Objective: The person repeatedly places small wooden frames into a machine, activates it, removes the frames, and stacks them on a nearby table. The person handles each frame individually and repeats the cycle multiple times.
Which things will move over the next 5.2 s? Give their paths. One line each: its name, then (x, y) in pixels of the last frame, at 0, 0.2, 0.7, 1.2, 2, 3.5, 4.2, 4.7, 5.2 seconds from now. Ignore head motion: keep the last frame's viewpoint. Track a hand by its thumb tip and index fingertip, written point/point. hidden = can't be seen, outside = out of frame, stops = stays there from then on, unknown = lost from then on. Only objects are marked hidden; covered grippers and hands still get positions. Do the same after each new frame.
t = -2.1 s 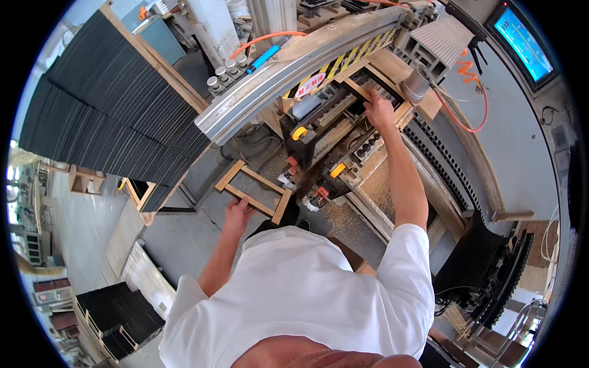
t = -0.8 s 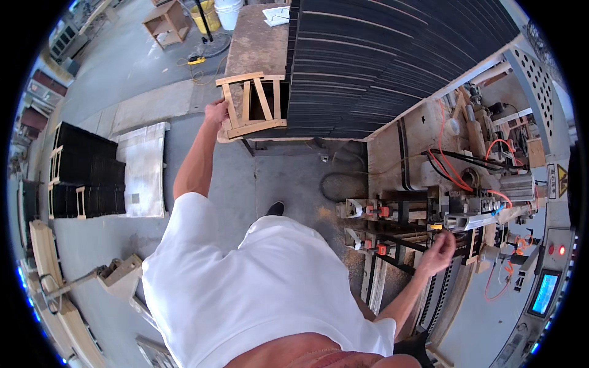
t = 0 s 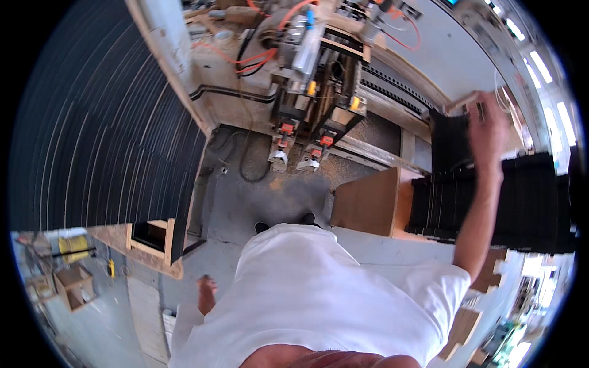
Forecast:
small wooden frame: (344, 42) (344, 42) (344, 42) (344, 42) (340, 53) (346, 107) (308, 146) (294, 167) (272, 194)
small wooden frame: hidden hidden hidden (554, 171) (371, 61) (335, 46) (339, 44) (338, 42) (336, 39)
left hand: (213, 283)/(213, 276) (248, 241)/(244, 241) (314, 132)/(314, 132) (337, 52)/(335, 58) (335, 73)/(338, 69) (321, 137)/(317, 128) (293, 171)/(286, 168) (281, 183)/(277, 182) (264, 212)/(259, 209)
right hand: (474, 107)/(480, 92) (559, 158)/(568, 159) unknown

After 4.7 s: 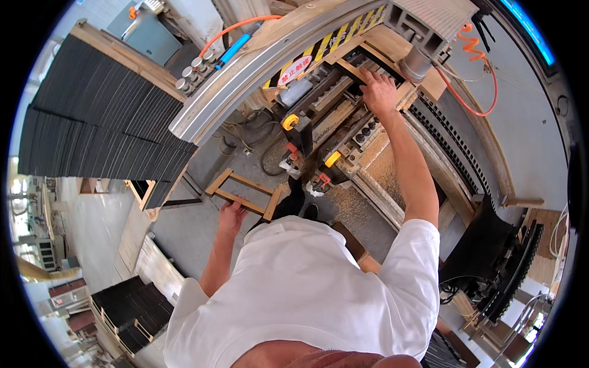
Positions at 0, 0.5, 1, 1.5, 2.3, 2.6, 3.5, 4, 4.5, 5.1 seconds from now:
small wooden frame: (243, 194) (215, 206) (146, 220) (145, 180) (134, 184) (134, 185) stops
small wooden frame: (370, 71) (369, 67) (360, 64) (363, 80) (363, 80) (363, 80) (363, 80) (371, 88) (326, 98) (295, 148)
small wooden frame: hidden hidden hidden hidden hidden hidden hidden (407, 189) (352, 97) (374, 71)
left hand: (238, 199)/(239, 195) (214, 214)/(214, 209) (145, 232)/(145, 228) (142, 186)/(143, 185) (158, 189)/(154, 182) (159, 186)/(145, 176) (354, 99)/(355, 99) (368, 92)/(372, 95) (335, 121)/(344, 115) (281, 161)/(288, 152)
right hand: (365, 86)/(363, 70) (365, 85)/(367, 67) (365, 71)/(376, 60) (265, 158)/(268, 145) (277, 201)/(279, 191) (301, 283)/(296, 278) unknown

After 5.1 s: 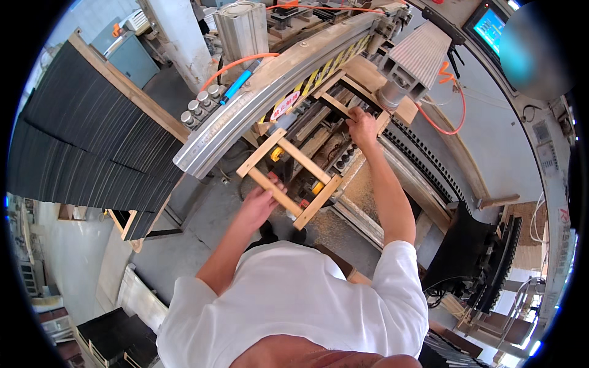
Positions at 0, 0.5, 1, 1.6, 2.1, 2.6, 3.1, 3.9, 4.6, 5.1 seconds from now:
small wooden frame: (289, 178) (255, 200) (243, 203) (248, 207) (214, 226) (127, 244) (124, 209) (119, 217) stops
small wooden frame: (353, 101) (353, 99) (354, 105) (352, 100) (352, 100) (340, 100) (354, 109) (354, 109) (354, 109) (354, 103)
left hand: (271, 190)/(276, 181) (241, 213)/(246, 204) (229, 212)/(232, 206) (240, 213)/(243, 209) (211, 231)/(213, 226) (124, 255)/(126, 251) (121, 212)/(121, 211) (228, 222)/(232, 217) (302, 192)/(306, 188) (349, 100)/(348, 109)
right hand: (350, 121)/(352, 112) (349, 118)/(352, 110) (346, 118)/(349, 111) (348, 117)/(350, 109) (350, 115)/(352, 105) (347, 107)/(352, 101) (266, 193)/(264, 188) unknown

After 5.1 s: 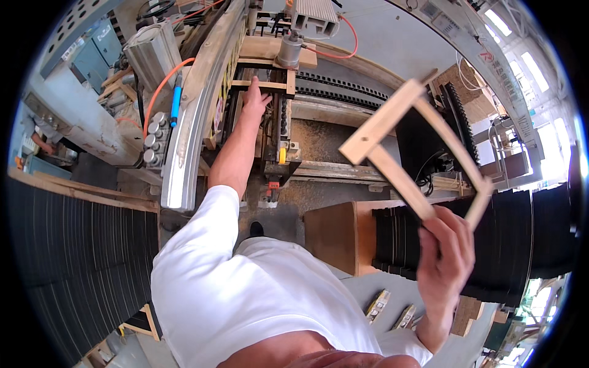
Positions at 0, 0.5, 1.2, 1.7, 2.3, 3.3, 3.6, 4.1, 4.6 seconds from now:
small wooden frame: (262, 76) (259, 97) (255, 125) (248, 186) (222, 220) (219, 245) (206, 289) (146, 333) (134, 308)
small wooden frame: (419, 158) (292, 100) (265, 81) (258, 76) (261, 76) (259, 73) (258, 72) (263, 84) (263, 84)
left hand: (255, 77)/(258, 85) (258, 115)/(261, 111) (251, 141)/(250, 135) (240, 213)/(238, 202) (219, 237)/(218, 231) (221, 255)/(217, 251) (210, 302)/(206, 298) (149, 345)/(147, 340) (137, 323)/(137, 323)
right hand: (429, 231)/(432, 222) (308, 127)/(305, 121) (274, 100)/(272, 92) (270, 92)/(267, 86) (271, 92)/(269, 85) (269, 88)/(267, 82) (272, 85)/(270, 77) (252, 109)/(253, 102) (238, 204)/(234, 196)

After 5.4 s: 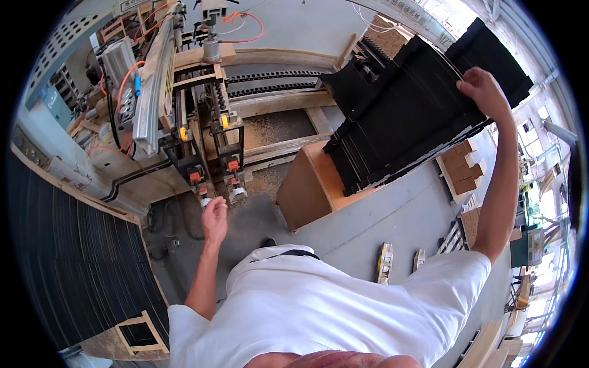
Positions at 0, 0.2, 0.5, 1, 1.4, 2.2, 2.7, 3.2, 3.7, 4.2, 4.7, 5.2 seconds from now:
small wooden frame: (196, 75) (196, 75) (196, 75) (197, 75) (199, 89) (198, 107) (206, 141) (204, 197) (207, 210) (211, 216) (207, 216) (201, 265)
small wooden frame: (456, 70) (452, 65) (462, 44) (300, 71) (228, 71) (196, 74) (193, 74) (195, 70) (194, 73) stops
left hand: (224, 205)/(223, 200) (236, 191)/(235, 187) (223, 159)/(223, 156) (187, 84)/(189, 92) (198, 101)/(200, 101) (193, 124)/(194, 121) (203, 172)/(201, 167) (199, 200)/(200, 198) (206, 216)/(204, 219) (212, 223)/(212, 225) (207, 226)/(207, 226) (206, 277)/(203, 278)
right hand: (463, 80)/(468, 78) (464, 83)/(464, 81) (479, 72)/(482, 62) (332, 111)/(323, 98) (247, 91)/(244, 87) (208, 88)/(206, 83) (203, 87)/(200, 83) (208, 76)/(206, 72) (208, 80)/(206, 76) (201, 87)/(199, 82) stops

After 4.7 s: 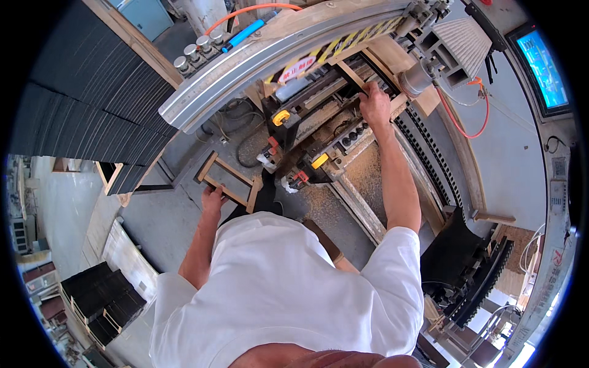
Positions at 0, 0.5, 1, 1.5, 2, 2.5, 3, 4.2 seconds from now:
small wooden frame: (228, 182) (182, 198) (113, 194) (118, 158) (121, 159) (103, 171) stops
small wooden frame: (370, 78) (368, 77) (363, 72) (353, 88) (353, 88) (353, 88) (353, 88) (330, 106)
small wooden frame: hidden hidden hidden hidden hidden hidden outside (353, 115)
left hand: (220, 186)/(222, 184) (173, 208)/(174, 204) (101, 209)/(103, 205) (107, 164)/(108, 163) (110, 170)/(111, 169) (137, 169)/(140, 162) (290, 191)/(296, 186) (327, 128)/(335, 124)
right hand: (362, 94)/(366, 88) (367, 93)/(372, 84) (370, 88)/(375, 81) (279, 137)/(287, 127) (266, 162)/(274, 152) (266, 338)/(330, 322) outside (346, 147)/(351, 141)

